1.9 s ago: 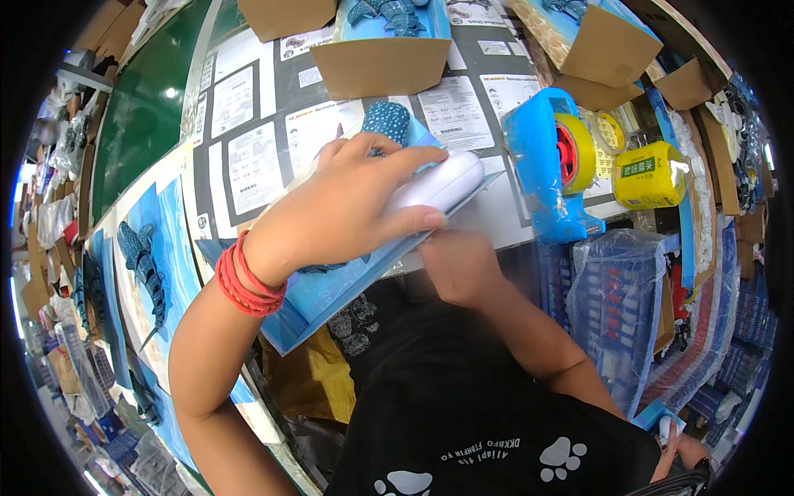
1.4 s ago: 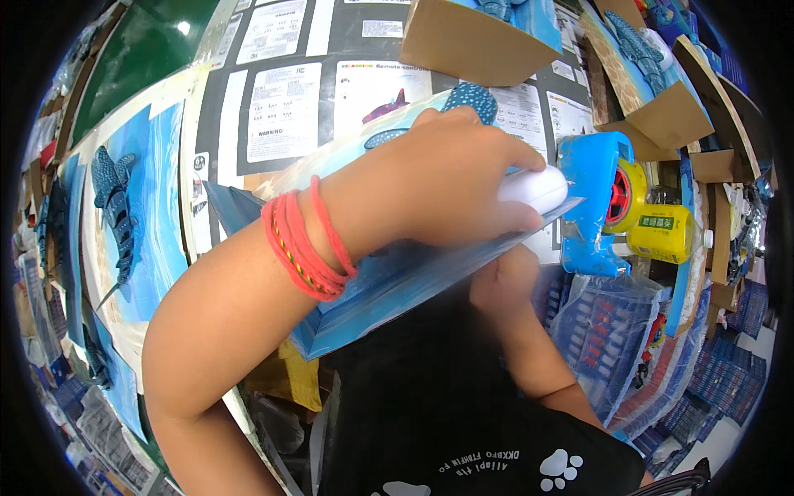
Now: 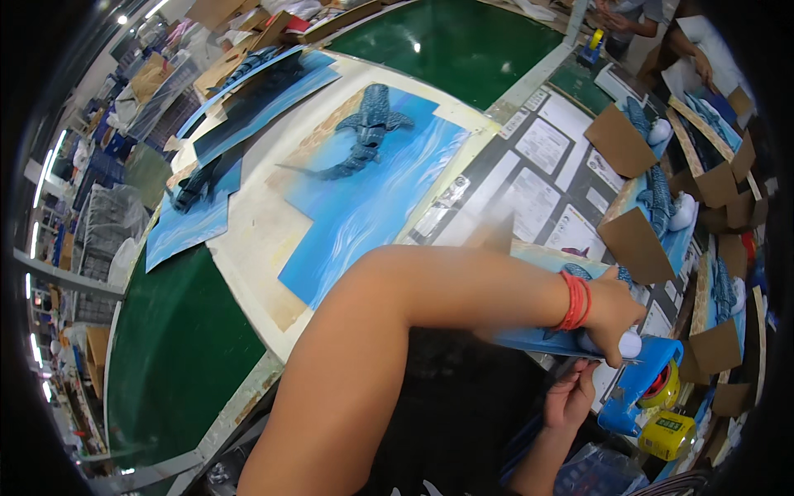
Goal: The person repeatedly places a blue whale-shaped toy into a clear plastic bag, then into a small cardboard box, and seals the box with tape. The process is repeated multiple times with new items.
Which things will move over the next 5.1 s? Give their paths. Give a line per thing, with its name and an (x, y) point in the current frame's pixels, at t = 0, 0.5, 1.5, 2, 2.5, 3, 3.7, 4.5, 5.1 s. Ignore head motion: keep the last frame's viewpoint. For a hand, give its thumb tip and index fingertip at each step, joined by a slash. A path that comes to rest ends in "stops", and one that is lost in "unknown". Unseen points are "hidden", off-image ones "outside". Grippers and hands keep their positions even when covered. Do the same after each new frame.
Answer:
blue cardboard insert with whale shark toy and white remote: (562, 304) (542, 309) (543, 306) (544, 299) (543, 303) (548, 307) (552, 298) (560, 294) (567, 305)
right hand: (593, 368)/(592, 353) (581, 365)/(587, 362) (589, 370)/(588, 365) (587, 373)/(571, 372) (588, 370)/(593, 365) (580, 371)/(582, 368) (573, 364)/(562, 364) (597, 370)/(596, 363) (589, 368)/(588, 365)

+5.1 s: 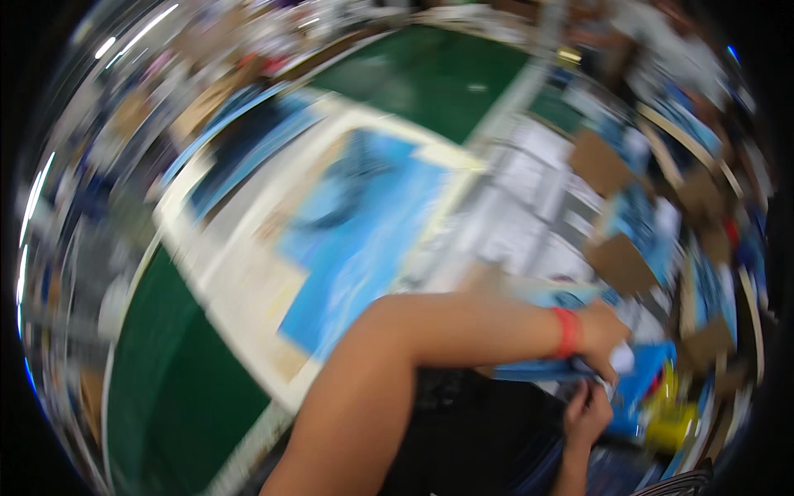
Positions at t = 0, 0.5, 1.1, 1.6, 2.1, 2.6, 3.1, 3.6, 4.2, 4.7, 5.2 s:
blue cardboard insert with whale shark toy and white remote: (558, 329) (557, 328) (532, 327) (538, 274) (575, 241) (565, 235) stops
left hand: (604, 383)/(609, 348) (596, 386)/(618, 339) (444, 396)/(466, 384) (493, 347)/(503, 333) (562, 297)/(566, 280) (603, 438)/(628, 430) (570, 440)/(599, 431) (438, 398)/(450, 398) (409, 307)/(410, 262) (381, 311)/(360, 256) (367, 284)/(361, 261)
right hand: (585, 384)/(584, 381) (573, 377)/(564, 378) (642, 392)/(628, 417) (643, 380)/(629, 410) (652, 393)/(636, 413) (611, 429)/(614, 415) (572, 441)/(582, 425) (440, 419)/(444, 401) (502, 367)/(511, 379) (499, 388)/(508, 392) (494, 386)/(498, 385)

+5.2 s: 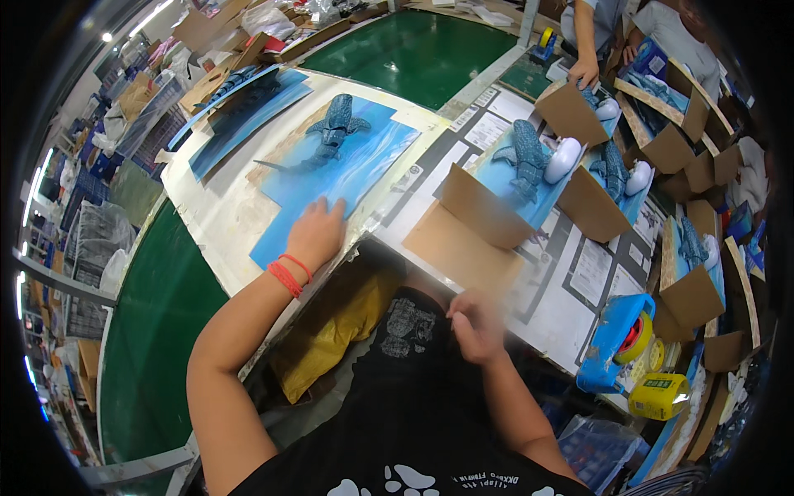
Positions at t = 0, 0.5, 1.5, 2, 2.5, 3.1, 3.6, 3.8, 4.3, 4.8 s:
blue cardboard insert with whale shark toy: (329, 161) (259, 165) (665, 256) (646, 271) (659, 240) (634, 219) (640, 198) (643, 198) (630, 205) (612, 213)
left hand: (342, 223)/(338, 202) (240, 193)/(245, 170) (606, 204)/(600, 160) (562, 287)/(586, 174) (594, 234)/(583, 141) (602, 279)/(594, 216) (603, 241)/(590, 209) (603, 235)/(596, 212) (591, 261)/(597, 216) (579, 240)/(584, 211)
right hand: (455, 314)/(458, 312) (304, 164)/(287, 155) (714, 306)/(709, 292) (674, 243)/(648, 203) (734, 288)/(725, 210) (594, 315)/(623, 229) (590, 283)/(616, 229) (619, 267)/(633, 230) (624, 259)/(631, 241) (690, 365)/(702, 347)

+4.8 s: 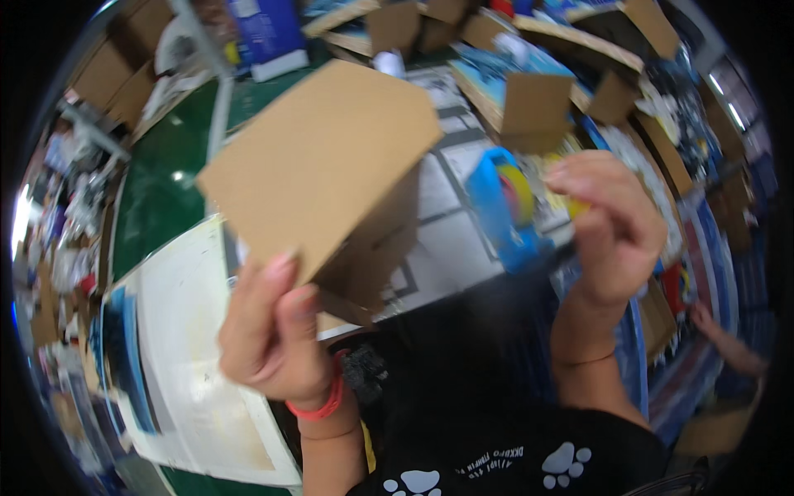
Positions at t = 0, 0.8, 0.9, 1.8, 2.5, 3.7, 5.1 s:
blue cardboard insert with whale shark toy: (329, 186) (341, 209) (340, 210) (343, 203) (340, 208) (315, 173) (384, 156)
strip of clear tape: hidden (528, 229) (530, 228) (474, 320) (401, 311) hidden hidden
left hand: (298, 281)/(276, 254) (237, 330)/(214, 281) (239, 325)/(217, 278) (377, 301)/(348, 275) (389, 304)/(356, 279) (374, 263)/(340, 223) (471, 206)/(456, 171)
right hand: (557, 226)/(558, 182) (530, 232)/(528, 238) (532, 230)/(532, 236) (494, 325)/(479, 315) (424, 310)/(405, 318) (362, 254)/(356, 214) (528, 242)/(524, 240)

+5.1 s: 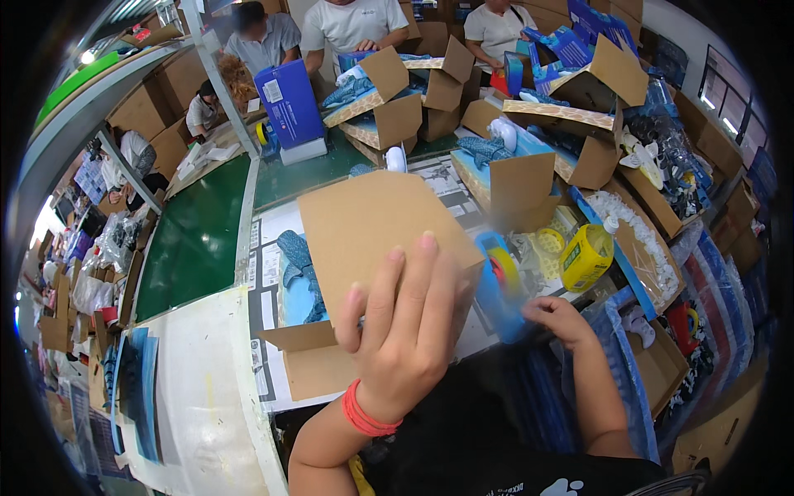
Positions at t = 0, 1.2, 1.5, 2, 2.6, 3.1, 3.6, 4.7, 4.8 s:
blue cardboard insert with whale shark toy: (385, 248) (388, 254) (379, 255) (400, 270) (404, 284) (387, 288) (377, 282) (381, 285) (379, 278)
strip of clear tape: hidden (507, 291) (475, 255) (484, 234) (478, 258) (460, 280) (452, 283) hidden hidden
left hand: (450, 284)/(437, 258) (434, 285)/(426, 266) (433, 291)/(427, 263) (479, 177)/(458, 235) (478, 239)/(451, 252) (456, 263)/(433, 265) (443, 267)/(433, 240) (456, 256)/(437, 229) (454, 252)/(430, 218)
right hand: (524, 313)/(521, 312) (519, 295)/(517, 296) (500, 233)/(489, 247) (516, 236)/(493, 235) (487, 270)/(477, 287) (471, 287)/(459, 310) (461, 289)/(451, 309) (452, 300)/(483, 271) (453, 305)/(479, 260)

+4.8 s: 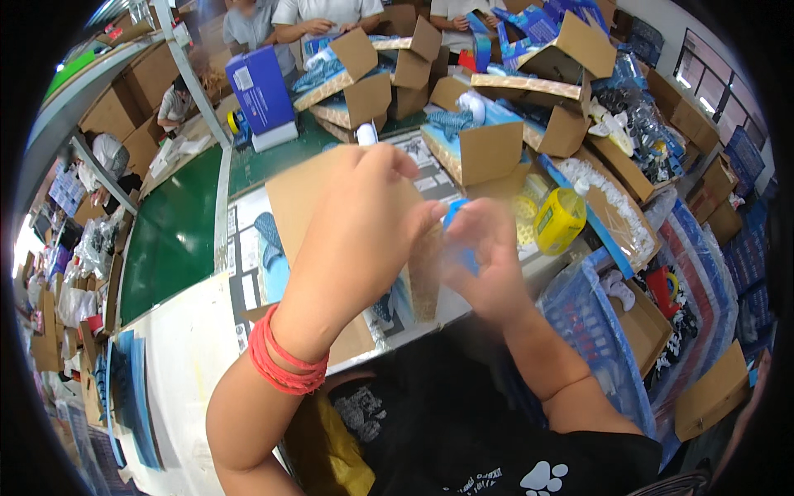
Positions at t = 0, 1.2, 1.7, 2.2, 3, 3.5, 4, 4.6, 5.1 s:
blue cardboard insert with whale shark toy: (360, 236) (369, 288) (410, 267) (416, 254) (426, 248) (429, 252) (427, 255) (409, 258) (413, 260)
strip of clear tape: hidden hidden hidden hidden hidden (501, 261) (489, 260) (459, 256) (465, 256)
left hand: (430, 206)/(406, 175) (311, 376)/(316, 348) (366, 254)/(347, 250) (419, 287)/(433, 226) (431, 268)/(427, 222) (430, 260)/(430, 217) (429, 265)/(427, 224) (433, 273)/(421, 210) (434, 282)/(443, 241)
right hand: (433, 259)/(455, 215) (480, 200)/(459, 204) (453, 268)/(483, 206) (443, 276)/(492, 241) (516, 266)/(514, 262) (505, 263)/(504, 269) (517, 302)/(520, 303) (468, 248)/(474, 243) (464, 260)/(481, 265)

